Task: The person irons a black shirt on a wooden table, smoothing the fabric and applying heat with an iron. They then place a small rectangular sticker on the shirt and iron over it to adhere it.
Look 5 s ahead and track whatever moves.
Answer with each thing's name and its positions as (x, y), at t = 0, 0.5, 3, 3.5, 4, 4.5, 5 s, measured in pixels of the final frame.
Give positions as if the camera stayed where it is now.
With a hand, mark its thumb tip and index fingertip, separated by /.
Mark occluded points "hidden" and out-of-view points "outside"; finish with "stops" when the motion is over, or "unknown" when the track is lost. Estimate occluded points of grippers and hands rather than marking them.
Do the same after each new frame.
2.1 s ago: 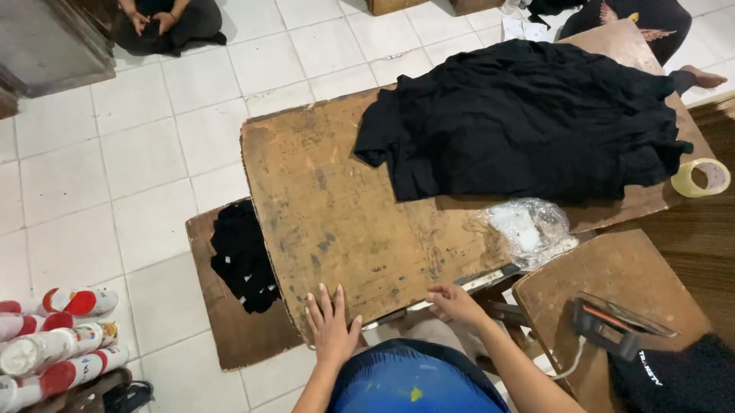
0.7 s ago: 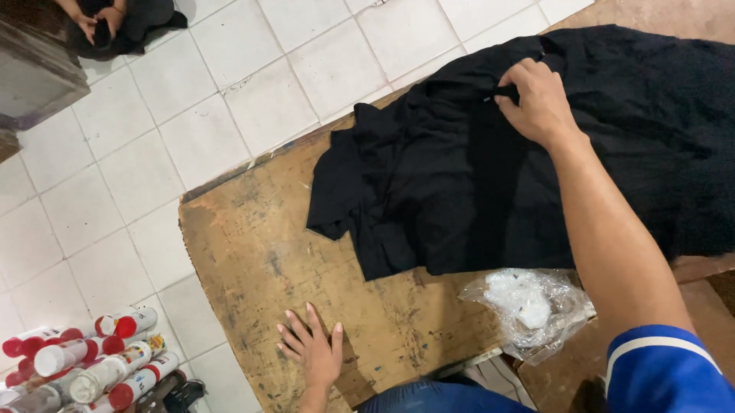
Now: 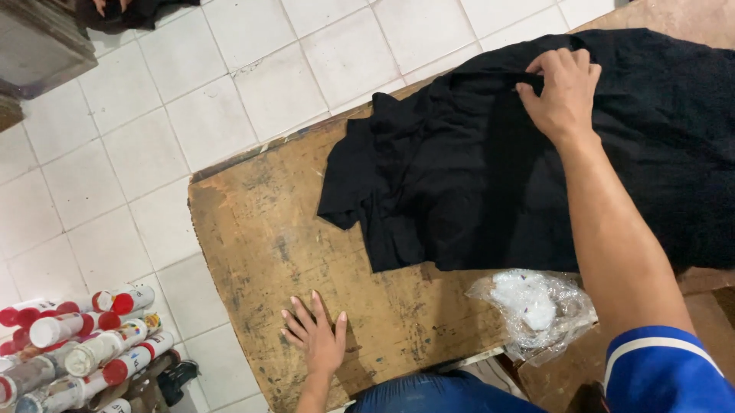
black t-shirt: (546, 155) (524, 169) (403, 241) (287, 388) (388, 249) (383, 256) (376, 240)
left hand: (343, 315)/(312, 294) (343, 314)/(315, 293) (235, 281)/(237, 271) outside/(6, 406) (277, 370)/(263, 357) (290, 395)/(287, 385) (295, 349)/(292, 347)
right hand: (522, 85)/(533, 71) (420, 106)/(458, 95) unknown

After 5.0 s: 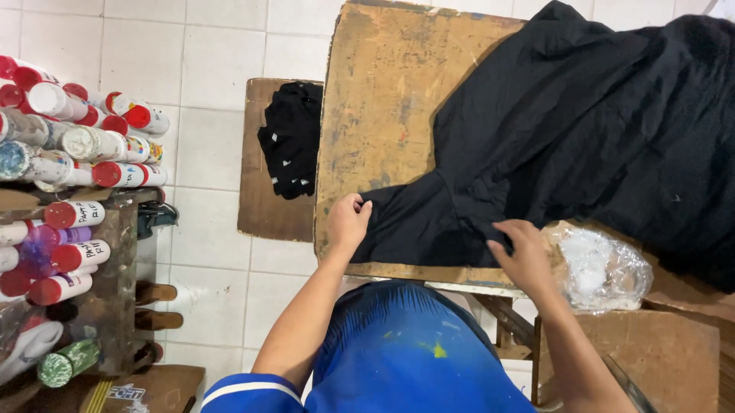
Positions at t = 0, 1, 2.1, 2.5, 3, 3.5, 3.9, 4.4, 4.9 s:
black t-shirt: (546, 120) (543, 101) (537, 100) (548, 117) (551, 122) (551, 122) (551, 122) (551, 122) (550, 142)
left hand: (370, 204)/(363, 203) (359, 183)/(357, 168) (398, 173)/(401, 154) (411, 206)/(411, 169) (425, 241)/(436, 202) (406, 200)/(405, 161) (431, 212)/(441, 180) (449, 229)/(464, 193) (442, 256)/(463, 223)
right hand: (491, 242)/(494, 225) (439, 171)/(441, 168) (448, 236)/(447, 213) (489, 250)/(472, 244) (445, 217)/(437, 192) (423, 205)/(430, 167) (426, 261)/(427, 225) (443, 283)/(440, 251) (510, 253)/(525, 254)

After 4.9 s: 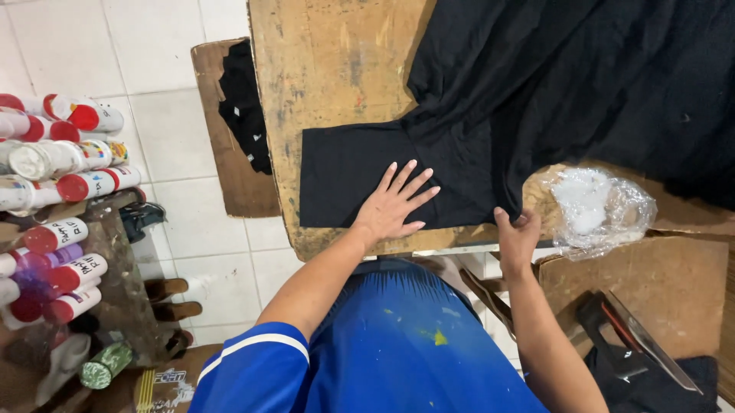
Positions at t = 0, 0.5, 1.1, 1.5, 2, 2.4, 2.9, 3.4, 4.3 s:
black and orange clothes iron: (625, 333) (625, 333) (625, 333) (625, 333) (625, 333) (625, 333) (625, 333) (625, 333) (423, 268)
left hand: (423, 226)/(439, 188) (423, 246)/(443, 214) (404, 232)/(412, 193) (366, 190)/(354, 150) (356, 191)/(343, 150) (362, 206)/(357, 166) (321, 273)/(317, 241) (350, 276)/(330, 263) (295, 262)/(278, 245)
right hand: (497, 208)/(513, 205) (511, 210)/(531, 206) (418, 251)/(429, 217) (408, 231)/(416, 192) (366, 178)/(374, 139) (382, 231)/(384, 190) (411, 268)/(412, 235) (582, 332)/(599, 343) (420, 282)/(439, 272)

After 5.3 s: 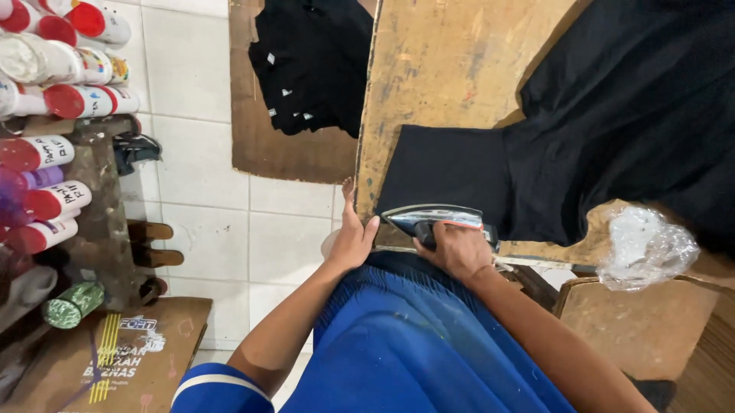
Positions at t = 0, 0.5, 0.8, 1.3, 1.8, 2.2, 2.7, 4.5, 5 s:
black t-shirt: (620, 98) (620, 98) (620, 98) (620, 98) (620, 98) (600, 107) (603, 86) outside outside
black and orange clothes iron: (438, 223) (436, 217) (439, 212) (548, 307) (646, 337) (611, 336) (602, 335) stops
left hand: (376, 211)/(349, 183) (372, 210)/(349, 188) (371, 214)/(348, 192) (362, 271)/(336, 249) (389, 239)/(375, 217) (393, 214)/(382, 193) (387, 207)/(381, 204) (519, 248)/(532, 209) outside
right hand: (416, 249)/(443, 238) (413, 246)/(441, 236) (416, 244)/(445, 235) (587, 325)/(576, 329) (669, 386)/(653, 373) (624, 379)/(616, 372) (569, 240)/(586, 233) unknown

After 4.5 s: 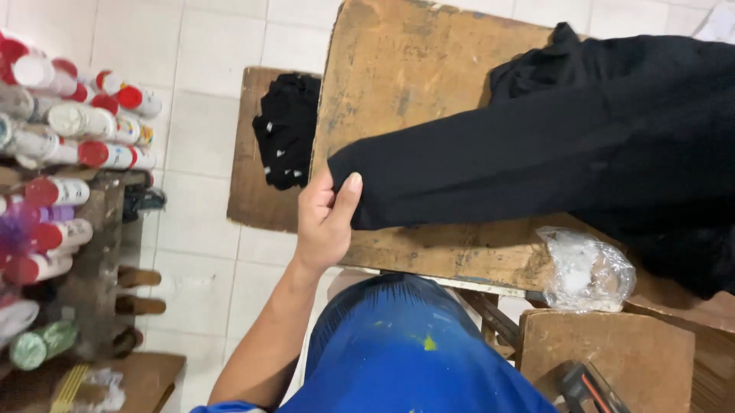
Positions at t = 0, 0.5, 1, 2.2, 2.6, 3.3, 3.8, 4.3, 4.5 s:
black t-shirt: (632, 155) (636, 116) (615, 159) (565, 151) (566, 145) (557, 137) (564, 138) (557, 139) (554, 137)
left hand: (352, 172)/(361, 145) (528, 83)/(543, 18) (331, 177)/(331, 152) (353, 210)/(344, 196) (352, 199)/(344, 194) (351, 180)/(340, 170) (353, 191)/(334, 174) (357, 204)/(336, 182) (352, 203)/(331, 183)

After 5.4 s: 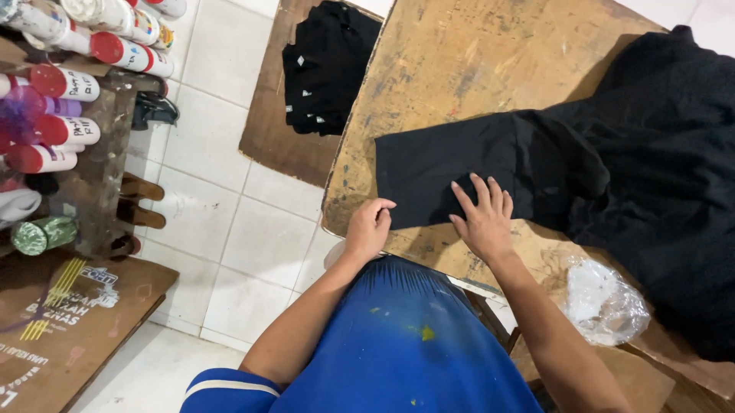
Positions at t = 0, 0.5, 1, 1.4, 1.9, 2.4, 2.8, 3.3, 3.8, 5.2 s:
black t-shirt: (632, 172) (624, 177) (629, 182) (650, 178) (637, 171) (637, 171) (642, 171) (651, 167) (655, 168) (618, 169)
left hand: (386, 213)/(395, 206) (402, 230)/(411, 222) (407, 195)/(402, 200) (391, 200)/(397, 186) (383, 206)/(393, 184) (382, 201)/(385, 179) (410, 192)/(419, 164) (436, 211)/(455, 169) (431, 218)/(448, 145) (389, 204)/(393, 188)
right hand: (452, 217)/(456, 188) (433, 197)/(435, 193) (416, 217)/(411, 205) (445, 211)/(449, 180) (429, 207)/(433, 176) (416, 210)/(418, 177) (491, 193)/(507, 167) (532, 177)/(551, 145) (446, 205)/(447, 174) (427, 189)/(429, 184)

